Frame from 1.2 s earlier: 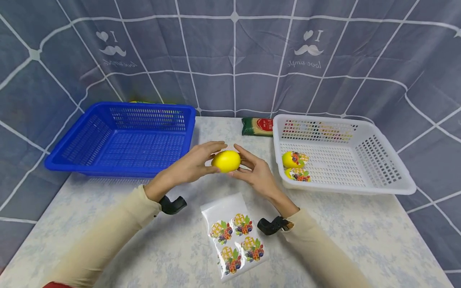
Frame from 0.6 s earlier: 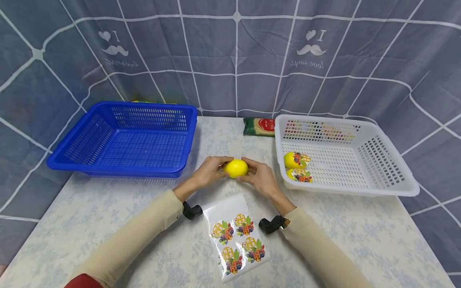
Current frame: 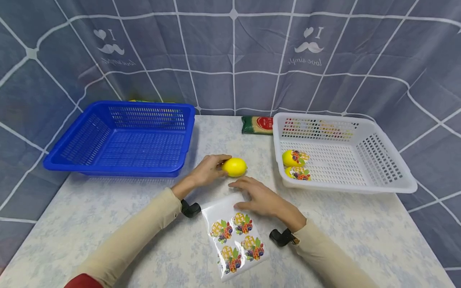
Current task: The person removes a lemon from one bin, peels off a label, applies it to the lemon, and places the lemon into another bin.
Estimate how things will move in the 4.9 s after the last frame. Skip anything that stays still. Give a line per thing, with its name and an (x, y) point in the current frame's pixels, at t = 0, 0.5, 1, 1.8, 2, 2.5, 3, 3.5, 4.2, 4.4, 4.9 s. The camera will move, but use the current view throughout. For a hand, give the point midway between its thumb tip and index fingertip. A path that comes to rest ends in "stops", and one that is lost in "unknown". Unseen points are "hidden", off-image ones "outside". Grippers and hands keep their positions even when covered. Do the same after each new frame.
white sheet of fruit stickers: (233, 236) (236, 218) (250, 190) (256, 179) (251, 168) (250, 182) (245, 208) (234, 233) stops
colorful fruit sticker: (221, 231) (224, 212) (237, 182) (242, 167) (239, 162) (236, 169) (237, 163) (236, 167) (236, 168) stops
left hand: (227, 165) (227, 166) (226, 149) (236, 160) (234, 157) (235, 159) (233, 155) (232, 158) (232, 161) stops
right hand: (230, 195) (240, 191) (260, 168) (264, 154) (260, 157) (259, 166) (249, 188) (242, 210) (231, 171) stops

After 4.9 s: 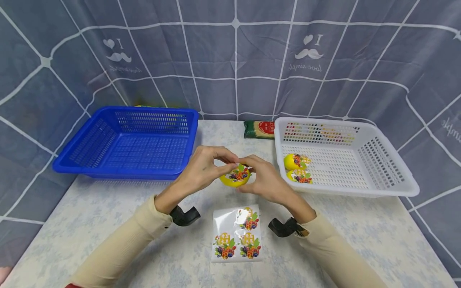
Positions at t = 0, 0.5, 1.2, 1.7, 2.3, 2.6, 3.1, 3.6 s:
yellow lemon: (234, 176) (235, 178) (238, 179) (242, 179) (254, 172) (261, 171) (281, 163) (295, 141)
colorful fruit sticker: (238, 173) (237, 177) (235, 181) (239, 181) (250, 172) (255, 170) (276, 160) (295, 138)
left hand: (236, 165) (237, 167) (238, 171) (240, 174) (248, 173) (255, 168) (276, 159) (296, 138)
right hand: (233, 175) (234, 178) (235, 180) (237, 179) (248, 173) (255, 172) (284, 157) (396, 169)

